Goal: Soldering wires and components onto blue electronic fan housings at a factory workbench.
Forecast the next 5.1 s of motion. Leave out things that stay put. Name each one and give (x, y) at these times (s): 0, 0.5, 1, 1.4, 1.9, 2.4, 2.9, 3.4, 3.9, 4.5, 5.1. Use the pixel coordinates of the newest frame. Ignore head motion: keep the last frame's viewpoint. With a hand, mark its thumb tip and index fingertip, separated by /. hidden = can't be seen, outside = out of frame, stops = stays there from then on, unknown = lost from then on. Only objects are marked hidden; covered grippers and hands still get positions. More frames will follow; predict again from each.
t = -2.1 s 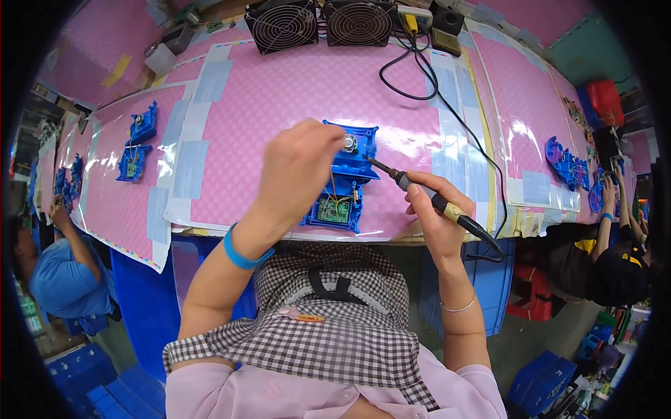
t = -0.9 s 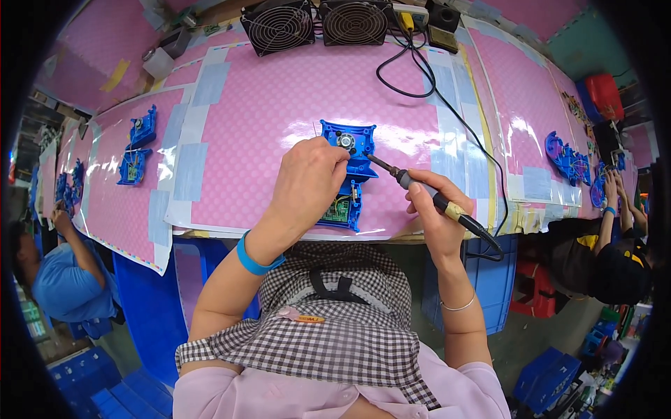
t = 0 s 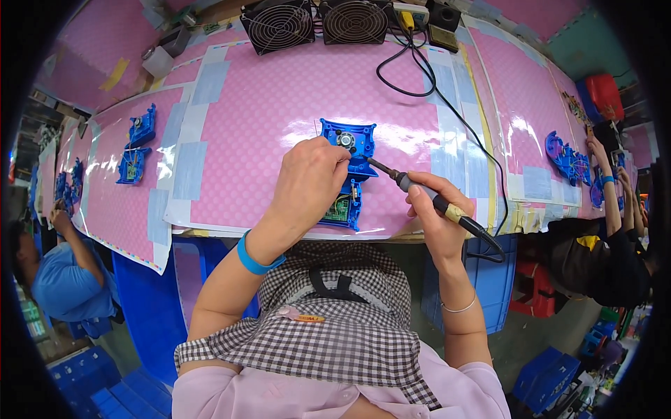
soldering iron: (425, 193) (424, 193) (430, 193) (439, 193) (426, 190) (413, 187) (430, 190) (501, 188) (565, 173) (552, 153) (551, 162)
blue housing half with speaker: (349, 145) (349, 145) (349, 145) (349, 145) (349, 145) (349, 145) (349, 145) (349, 145) (348, 142) (172, 123) (167, 123)
blue housing half with circuit board: (338, 205) (338, 205) (338, 205) (338, 205) (338, 205) (338, 205) (338, 205) (338, 205) (355, 199) (159, 166) (151, 168)
blue housing half with speaker: (556, 150) (556, 150) (556, 150) (556, 150) (556, 150) (556, 150) (556, 150) (556, 150) (556, 150) (553, 142) (405, 155)
right hand: (413, 188)/(411, 173) (412, 187)/(411, 172) (417, 186)/(415, 172) (428, 186)/(425, 172) (415, 186)/(412, 172) (397, 182)/(395, 167) (417, 185)/(415, 168) (494, 194)/(496, 176) (556, 158)/(564, 158) (545, 151)/(545, 146) (549, 138)/(555, 137)

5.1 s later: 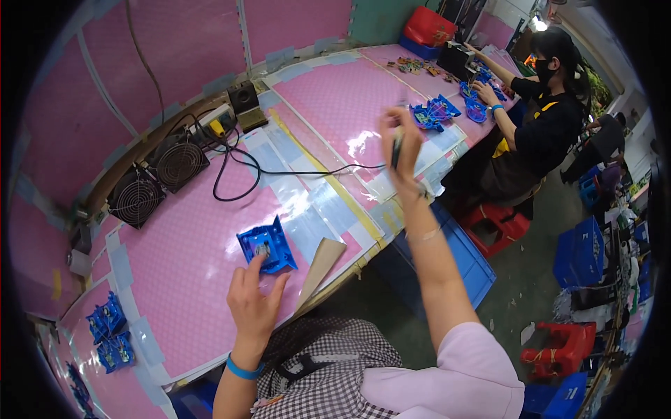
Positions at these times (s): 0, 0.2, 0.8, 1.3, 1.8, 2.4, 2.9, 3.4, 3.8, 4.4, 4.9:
soldering iron: (397, 141) (425, 125) (318, 240) (239, 263) (298, 265) (284, 267) (282, 267) (289, 258) (289, 257) (294, 252) (289, 256)
blue housing half with speaker: (266, 247) (258, 244) (209, 254) (203, 263) (218, 268) stops
blue housing half with circuit board: (434, 113) (438, 111) (270, 260) (227, 317) stops
left hand: (276, 273)/(266, 263) (264, 275)/(253, 264) (205, 282)/(197, 274) (209, 330)/(206, 336) (163, 319)/(169, 314) (213, 288)/(210, 284) (214, 280)/(210, 275) (227, 273)/(224, 268) (230, 270)/(227, 266) (201, 283)/(197, 284) (211, 274)/(207, 269)
right hand: (381, 125)/(385, 119) (420, 120)/(425, 119) (306, 263)/(316, 258) (236, 276)/(224, 265) (277, 277)/(271, 249) (271, 275)/(265, 263) (270, 273)/(263, 262) (278, 261)/(272, 253) stops

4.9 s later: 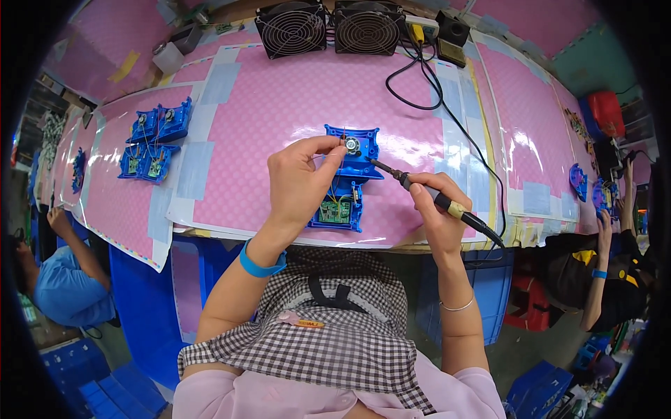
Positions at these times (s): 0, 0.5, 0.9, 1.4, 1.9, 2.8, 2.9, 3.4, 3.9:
soldering iron: (428, 193) (428, 193) (429, 195) (429, 196) (445, 193) (416, 203) (405, 196) (397, 190) (412, 188)
left hand: (338, 150)/(335, 143) (354, 166)/(353, 161) (352, 166)/(353, 160) (352, 167)/(351, 157) (210, 206)/(221, 207) (323, 170)/(315, 167) stops
right hand: (416, 187)/(414, 177) (415, 186)/(414, 178) (417, 189)/(416, 180) (417, 190)/(416, 179) (434, 187)/(432, 175) (402, 197)/(403, 185) (388, 189)/(389, 177) (377, 183)/(376, 172) (397, 179)/(396, 166)

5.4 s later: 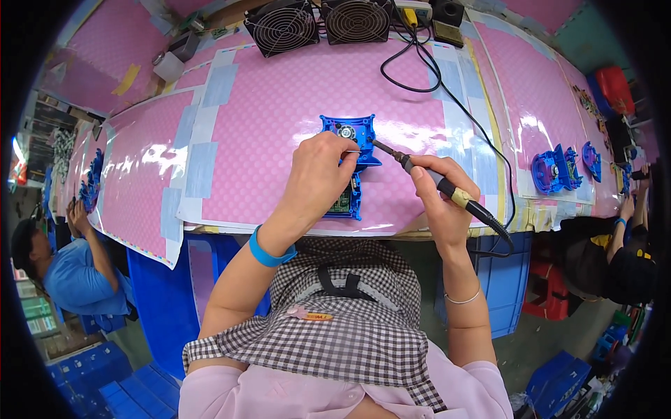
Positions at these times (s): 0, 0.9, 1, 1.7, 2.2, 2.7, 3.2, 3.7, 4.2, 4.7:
soldering iron: (430, 176) (447, 181) (447, 182) (423, 179) (416, 176) (412, 175) (411, 176) (411, 175) (424, 175) (423, 177)
left hand: (352, 155)/(352, 150) (353, 150)/(351, 147) (351, 148)/(350, 145) (334, 146)/(328, 141) (336, 151)/(336, 145) stops
right hand: (415, 169)/(415, 158) (434, 175)/(435, 161) (435, 176)/(437, 161) (409, 174)/(409, 160) (399, 170)/(400, 158) (397, 170)/(396, 158) (395, 170)/(394, 160) (395, 171)/(395, 161) (408, 169)/(408, 158) (408, 172)/(407, 159)

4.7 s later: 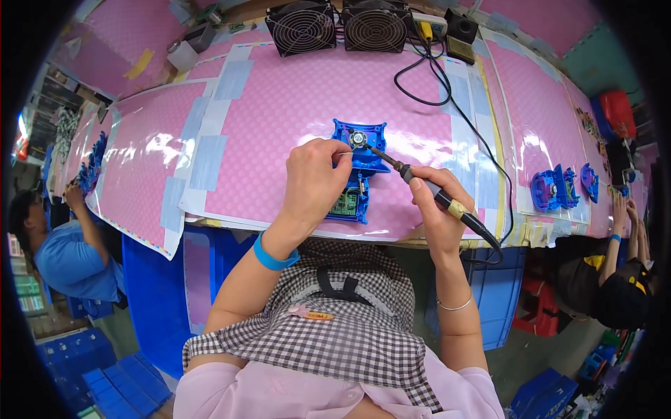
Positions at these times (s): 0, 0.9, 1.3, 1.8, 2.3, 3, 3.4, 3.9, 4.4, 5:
soldering iron: (429, 188) (464, 189) (549, 227) (568, 190) (478, 147) (403, 203) (385, 112) (434, 197) (418, 209) (414, 207)
blue housing half with speaker: (360, 144) (360, 144) (357, 143) (185, 115) (163, 115) stops
blue housing half with circuit board: (347, 200) (347, 200) (352, 202) (166, 143) (144, 148) stops
blue housing half with speaker: (544, 191) (544, 191) (544, 191) (543, 188) (428, 161) (340, 107) (338, 107) (359, 151) stops
blue housing half with circuit board: (566, 186) (566, 186) (566, 186) (564, 180) (453, 116) (374, 206) (347, 208) stops
left hand: (344, 155)/(344, 149) (347, 154)/(346, 148) (370, 179)/(353, 166) (172, 136)/(168, 129) (345, 179)/(334, 184) (305, 146)/(295, 140) (321, 198)/(304, 206) (298, 189)/(292, 197) (330, 161)/(331, 152) (340, 160)/(339, 153)
right hand: (414, 182)/(415, 169) (457, 184)/(457, 169) (551, 201)/(550, 196) (554, 179)/(569, 173) (446, 147)/(468, 127) (384, 238)/(393, 222) (374, 120)/(380, 116) (405, 208)/(410, 206) (404, 202)/(401, 189) (399, 199)/(398, 186)

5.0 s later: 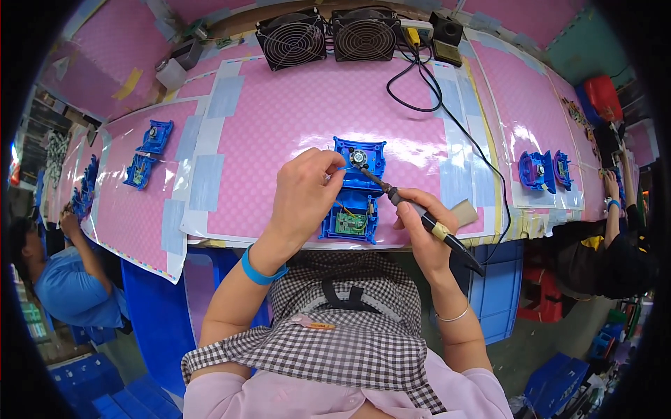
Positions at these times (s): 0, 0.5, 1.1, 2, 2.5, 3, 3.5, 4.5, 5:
soldering iron: (416, 212) (441, 202) (440, 202) (439, 198) (435, 201) (433, 203) (442, 204) (453, 207) (444, 206)
left hand: (341, 171)/(339, 165) (350, 177)/(355, 164) (365, 172)/(367, 162) (338, 166)/(330, 163) (356, 181)/(356, 175) (357, 181)/(357, 176) (357, 180)/(358, 174) (295, 162)/(293, 160) (319, 171)/(311, 176)
right hand: (401, 205)/(399, 193) (427, 196)/(427, 185) (425, 196)/(425, 185) (425, 193)/(426, 181) (420, 197)/(420, 185) (418, 198)/(419, 186) (426, 200)/(427, 189) (443, 201)/(442, 190) (432, 202)/(431, 189)

